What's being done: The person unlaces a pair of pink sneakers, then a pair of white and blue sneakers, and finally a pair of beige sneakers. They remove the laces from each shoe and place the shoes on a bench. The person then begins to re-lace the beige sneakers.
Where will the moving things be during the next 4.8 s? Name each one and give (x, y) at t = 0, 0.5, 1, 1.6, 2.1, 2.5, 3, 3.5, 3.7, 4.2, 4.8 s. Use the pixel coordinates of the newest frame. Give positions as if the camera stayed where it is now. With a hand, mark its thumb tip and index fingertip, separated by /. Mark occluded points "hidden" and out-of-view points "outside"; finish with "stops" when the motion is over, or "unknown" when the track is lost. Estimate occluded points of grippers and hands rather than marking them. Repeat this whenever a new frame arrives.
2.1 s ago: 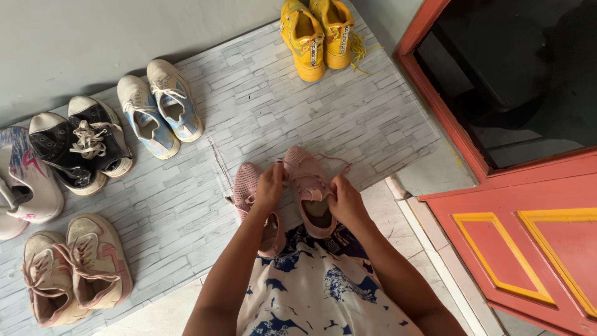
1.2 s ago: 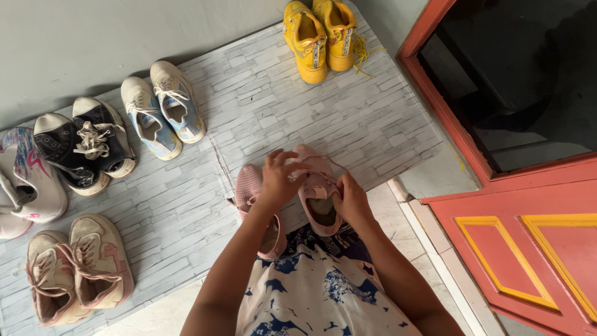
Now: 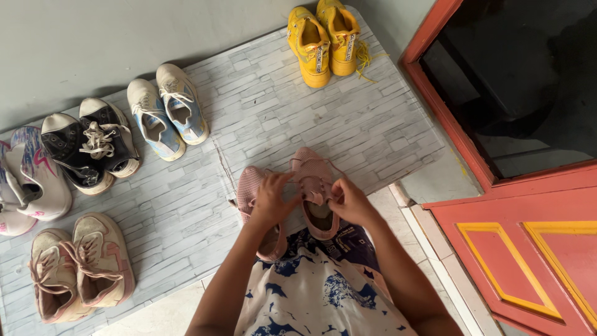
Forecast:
pink shoelace: (313, 178) (309, 172) (320, 162) (355, 148) (352, 147) (343, 148) (325, 158) (334, 158) (334, 146) (334, 146) (339, 136)
left hand: (300, 198)/(292, 173) (307, 212)/(293, 171) (308, 213)/(295, 175) (314, 203)/(299, 174) (314, 202)/(299, 171) (313, 202)/(293, 170) (312, 204)/(297, 174) (313, 203)/(299, 174) (312, 202)/(300, 175) (311, 201)/(301, 177) (307, 195)/(300, 174)
right hand: (330, 203)/(335, 193) (314, 180)/(315, 176) (331, 159)/(329, 159) (407, 123)/(402, 120) (390, 125)/(396, 118) (319, 169)/(316, 165) (324, 159)/(324, 157) (343, 154)/(339, 146) (329, 172)/(323, 167) (348, 146)/(347, 142) (343, 159)/(336, 143)

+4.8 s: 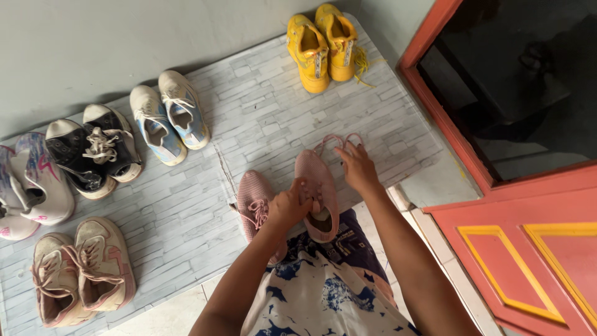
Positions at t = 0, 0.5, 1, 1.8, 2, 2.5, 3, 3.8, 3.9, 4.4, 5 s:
pink sneaker: (317, 195) (318, 186) (327, 166) stops
pink sneaker: (260, 216) (260, 216) (260, 216) (272, 213) (288, 202) (305, 194) (300, 202) stops
pink shoelace: (340, 141) (371, 140) (385, 149) stops
pink shoelace: (258, 210) (258, 210) (258, 210) (258, 210) (258, 210) (258, 210) (285, 201) (289, 195) (292, 196) (304, 192) (300, 196)
left hand: (309, 200)/(302, 179) (308, 188)/(303, 168) (302, 167)/(292, 151) (264, 219)/(252, 197) (280, 209)/(271, 184) (307, 220)/(290, 181) (289, 227)/(285, 190) (302, 218)/(300, 200) (301, 214)/(300, 199) (303, 207)/(302, 203) (298, 204)/(298, 200)
right hand: (345, 164)/(338, 148) (370, 163)/(372, 146) (350, 177)/(347, 168) (289, 223)/(285, 206) (306, 209)/(304, 197) (330, 199)/(327, 187) (314, 212)/(304, 194) (315, 194)/(316, 190) (318, 192)/(319, 189) (350, 162)/(348, 162) (319, 199)/(316, 193)

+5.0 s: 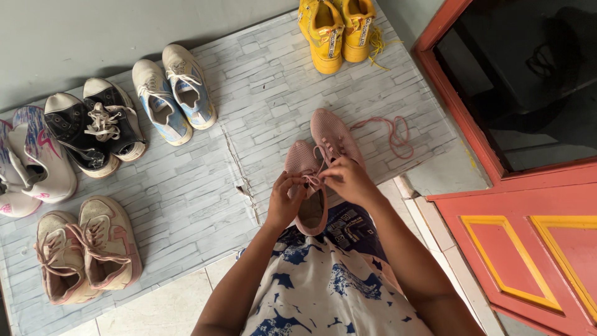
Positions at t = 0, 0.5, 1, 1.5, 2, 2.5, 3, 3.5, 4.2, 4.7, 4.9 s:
left hand: (304, 187)/(304, 183) (302, 190)/(303, 183) (300, 187)/(299, 184) (293, 179)/(295, 176) (272, 171)/(260, 162) (305, 207)/(292, 175) (297, 196)/(300, 184) (298, 199)/(297, 188) (275, 175)/(278, 175) (267, 173)/(249, 156) (285, 189)/(272, 159)
right hand: (325, 182)/(322, 176) (313, 185)/(314, 179) (328, 185)/(329, 181) (362, 144)/(371, 124) (322, 196)/(320, 174) (316, 185)/(314, 171) (314, 189)/(315, 181) (320, 202)/(328, 196) (366, 148)/(370, 153) (344, 167)/(344, 146) (327, 188)/(325, 171)

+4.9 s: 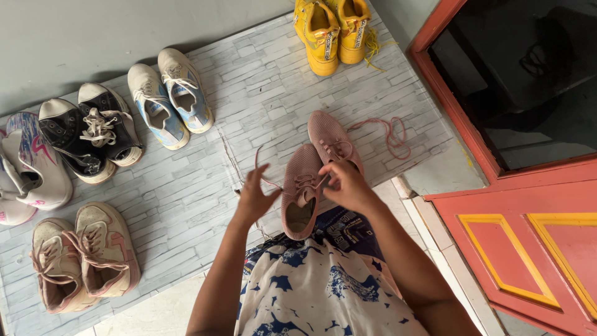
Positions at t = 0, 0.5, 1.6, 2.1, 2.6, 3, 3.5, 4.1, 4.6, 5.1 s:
pink shoelace: (304, 184) (301, 184) (301, 182) (303, 184) (301, 183) (308, 183) (291, 179) (302, 182) (282, 175) (303, 182)
left hand: (282, 192)/(268, 163) (294, 193)/(290, 178) (292, 202)/(292, 187) (296, 185)/(294, 181) (288, 180)/(286, 175) (303, 185)/(309, 175) (273, 169)/(272, 165) (298, 181)/(298, 177) (256, 163)/(256, 159) (295, 184)/(296, 179)
right hand: (324, 191)/(321, 173) (316, 200)/(313, 180) (310, 184)/(311, 188) (310, 184)/(308, 185) (313, 203)/(312, 175) (312, 198)/(316, 172) (313, 197)/(319, 176) stops

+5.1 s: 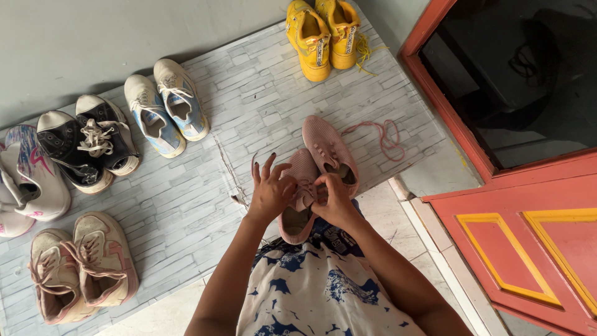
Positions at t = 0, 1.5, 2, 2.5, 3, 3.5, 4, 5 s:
pink shoelace: (300, 187) (292, 184) (297, 187) (309, 176) (320, 171) (312, 180) (291, 183) (303, 178)
left hand: (293, 189)/(294, 184) (287, 200)/(284, 188) (284, 201)/(282, 186) (287, 202)/(284, 188) (287, 201)/(286, 188) (285, 199)/(282, 181) (284, 194)/(281, 186) (284, 197)/(282, 188)
right hand: (311, 203)/(318, 183) (303, 186)/(302, 181) (307, 188)/(311, 189) (331, 161)/(328, 161) (355, 146)/(350, 152) (337, 156)/(334, 148) (296, 183)/(296, 180) (314, 171)/(321, 171)

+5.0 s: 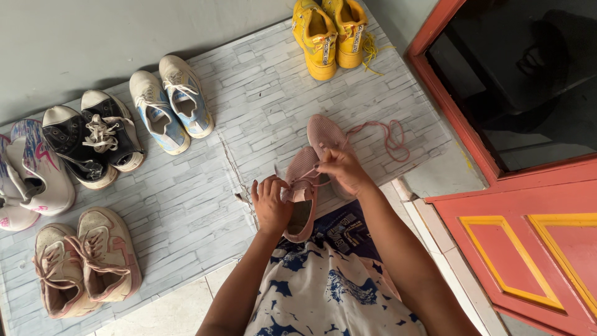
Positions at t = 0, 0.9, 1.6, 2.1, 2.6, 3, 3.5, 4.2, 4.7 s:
pink shoelace: (307, 175) (324, 166) (297, 176) (301, 173) (319, 170) (301, 177) (302, 174) (304, 176) (302, 169)
right hand: (318, 168)/(325, 169) (359, 145)/(360, 153) (298, 174)/(296, 171) (303, 171)/(305, 169) (328, 151)/(328, 146) (307, 178)/(307, 177) (305, 177)/(309, 175) (310, 180)/(311, 178) (307, 164)/(306, 160)

